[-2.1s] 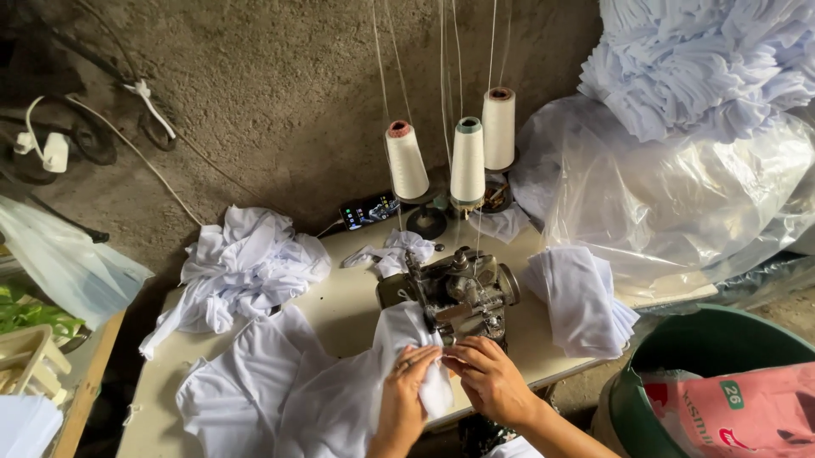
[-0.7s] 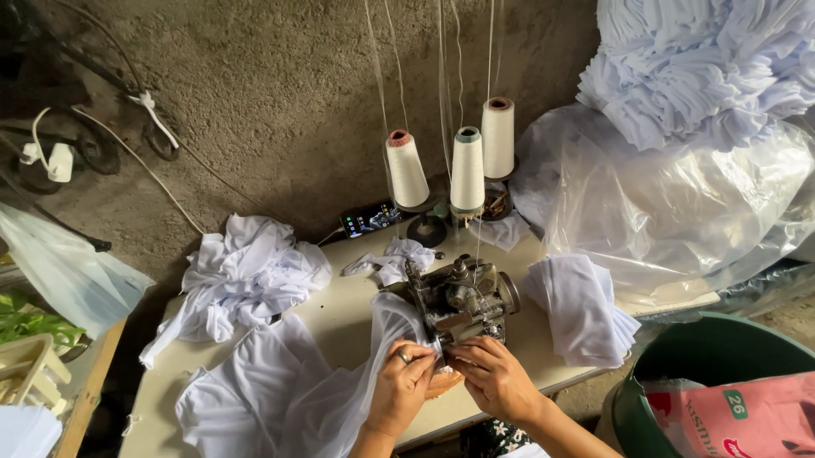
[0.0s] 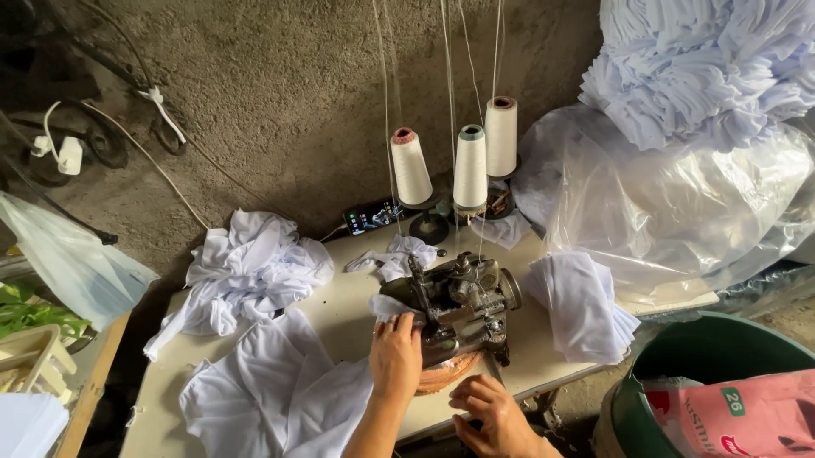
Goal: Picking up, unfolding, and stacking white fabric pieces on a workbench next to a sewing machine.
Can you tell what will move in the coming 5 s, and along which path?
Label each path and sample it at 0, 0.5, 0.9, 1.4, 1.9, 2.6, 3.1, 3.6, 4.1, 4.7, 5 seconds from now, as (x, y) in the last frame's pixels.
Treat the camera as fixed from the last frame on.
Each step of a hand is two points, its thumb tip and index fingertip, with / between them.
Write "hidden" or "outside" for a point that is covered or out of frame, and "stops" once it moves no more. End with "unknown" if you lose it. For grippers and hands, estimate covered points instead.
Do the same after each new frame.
white fabric sleeve piece: (337, 401) (358, 407) (384, 417) (371, 431) (408, 408) outside (311, 419) (291, 412) (283, 420) outside (301, 412)
left hand: (414, 332)/(414, 318) (451, 353)/(454, 351) (388, 339)/(390, 337) (329, 343)/(337, 343) (304, 398)/(292, 346) outside/(307, 371) (239, 365)/(220, 361) outside (297, 445)/(303, 439) outside/(221, 442) (205, 322)/(199, 303)
right hand: (451, 415)/(449, 405) (442, 415)/(439, 365) (431, 393)/(430, 407) outside (540, 399)/(524, 387) (443, 408)/(436, 413) (343, 330)/(338, 305) outside outside/(306, 413) (300, 433)/(301, 418) (391, 411)/(390, 414)

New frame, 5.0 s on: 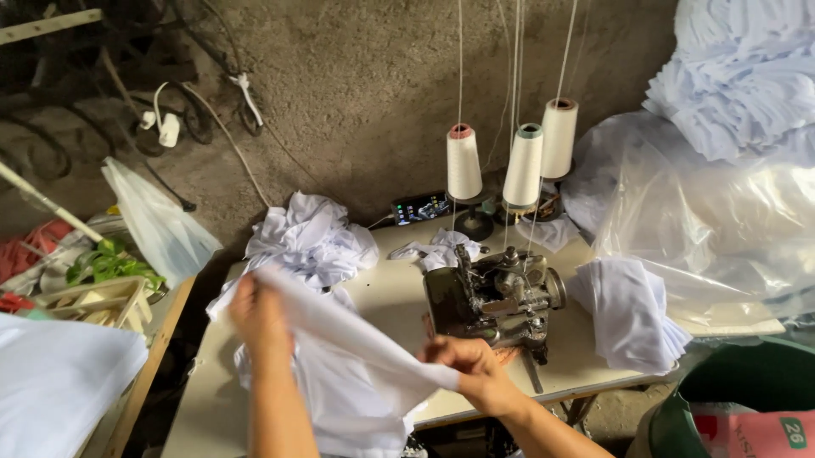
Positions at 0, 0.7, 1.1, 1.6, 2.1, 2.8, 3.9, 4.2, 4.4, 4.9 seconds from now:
white fabric sleeve piece: (350, 375) (387, 386) (394, 381) (424, 367) (428, 393) stops
white fabric cuff strip: hidden hidden hidden (626, 299) (625, 309) (593, 394) (494, 398) (474, 388) stops
left hand: (274, 284)/(270, 267) (488, 364)/(479, 331) (500, 358)/(480, 326) (527, 363)/(517, 339) (605, 358)/(617, 331) (587, 395)/(590, 383) (455, 343)/(445, 355) (436, 336)/(437, 328) (428, 326)/(432, 319) (457, 317)/(455, 311)
right hand: (439, 378)/(437, 382) (475, 417)/(461, 411) (483, 413)/(466, 406) (609, 352)/(614, 350) (621, 338)/(625, 344) (582, 325)/(561, 328) (533, 451)/(495, 438) (508, 436)/(507, 445) (507, 431)/(511, 443) (500, 438)/(500, 445)

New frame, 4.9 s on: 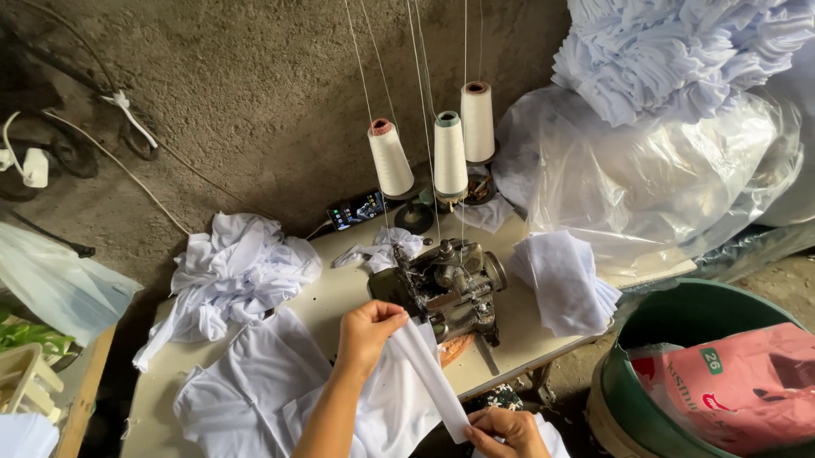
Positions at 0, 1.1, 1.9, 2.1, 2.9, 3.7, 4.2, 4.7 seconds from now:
white fabric sleeve piece: (382, 410) (346, 409) (355, 402) (353, 403) (353, 400) (351, 389) (351, 378) (350, 377)
white fabric cuff strip: (433, 379) (448, 413) (437, 378) (436, 376) (435, 373) (417, 340) (409, 320) (399, 309)
left hand: (407, 317)/(404, 312) (453, 361)/(428, 326) (433, 378)/(424, 410) (444, 387)/(444, 402) (439, 366)/(439, 349) (436, 362)/(433, 334) (422, 354)/(431, 333) (434, 348)/(433, 341)

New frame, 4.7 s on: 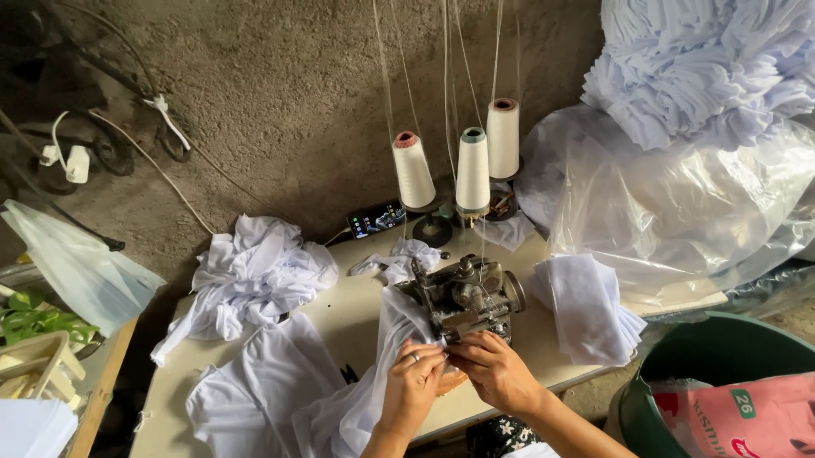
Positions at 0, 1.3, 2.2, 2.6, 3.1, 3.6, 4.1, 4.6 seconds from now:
white fabric sleeve piece: (363, 388) (361, 430) (480, 400) (424, 391) (425, 385) (452, 401) (433, 446) (441, 446)
left hand: (449, 364)/(448, 356) (419, 393)/(396, 387) (352, 351)/(364, 339) (337, 331)/(342, 340) (326, 318)/(334, 342) outside/(406, 419) (391, 388)/(399, 407) (403, 387)/(410, 382)
right hand: (456, 367)/(447, 360) (435, 384)/(432, 390) (488, 330)/(482, 308) (504, 272)/(509, 287) (494, 250)/(496, 266) (467, 252)/(468, 267) (473, 425)/(461, 403) (461, 429)/(461, 421)

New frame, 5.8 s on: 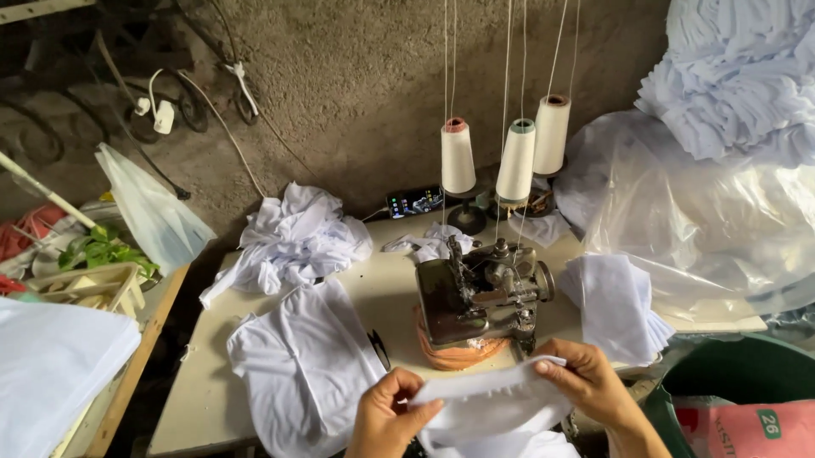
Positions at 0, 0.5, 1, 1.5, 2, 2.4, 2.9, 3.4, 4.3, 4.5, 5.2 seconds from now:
white fabric sleeve piece: (486, 413) (500, 394) (476, 391) (458, 371) (434, 373) (447, 365) (466, 393) (476, 385) (472, 372) (466, 376) (460, 369)
left hand: (439, 401)/(422, 400) outside (501, 336)/(481, 337) (473, 300)/(473, 289) (400, 300)/(402, 290) (451, 296)/(451, 293) (468, 341)/(463, 313) (463, 338)/(467, 313) (465, 328)/(471, 316) (470, 331)/(467, 313) (472, 335)/(470, 321)
right hand: (538, 373)/(530, 376) (503, 322)/(500, 320) (498, 320)/(498, 323) (470, 370)/(478, 364) (475, 384)/(479, 377) (474, 428)/(469, 413) unknown

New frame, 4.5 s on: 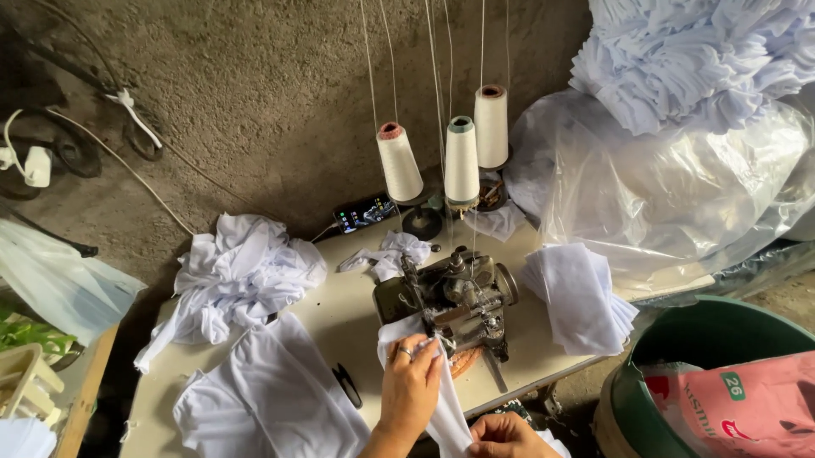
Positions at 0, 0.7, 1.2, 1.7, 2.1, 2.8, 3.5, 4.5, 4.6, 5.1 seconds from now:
white fabric sleeve piece: (443, 407) (435, 402) (426, 381) (415, 353) (420, 367) (424, 374) (424, 371) (417, 379) (416, 375) (421, 380)
left hand: (440, 358)/(434, 339) (442, 364)/(438, 349) (441, 354)/(401, 310) (463, 444)/(453, 432) (449, 457)/(450, 437) outside outside/(499, 457) (356, 344)/(343, 352) (354, 349)/(341, 356) (409, 396)/(401, 388)
right hand: (470, 446)/(469, 445) (454, 391)/(456, 397) (455, 385)/(455, 392) (477, 402)/(468, 415) (484, 431)/(476, 429) (517, 414)/(529, 430) (511, 457)/(511, 453) (509, 451)/(507, 450) (504, 449)/(505, 448) unknown

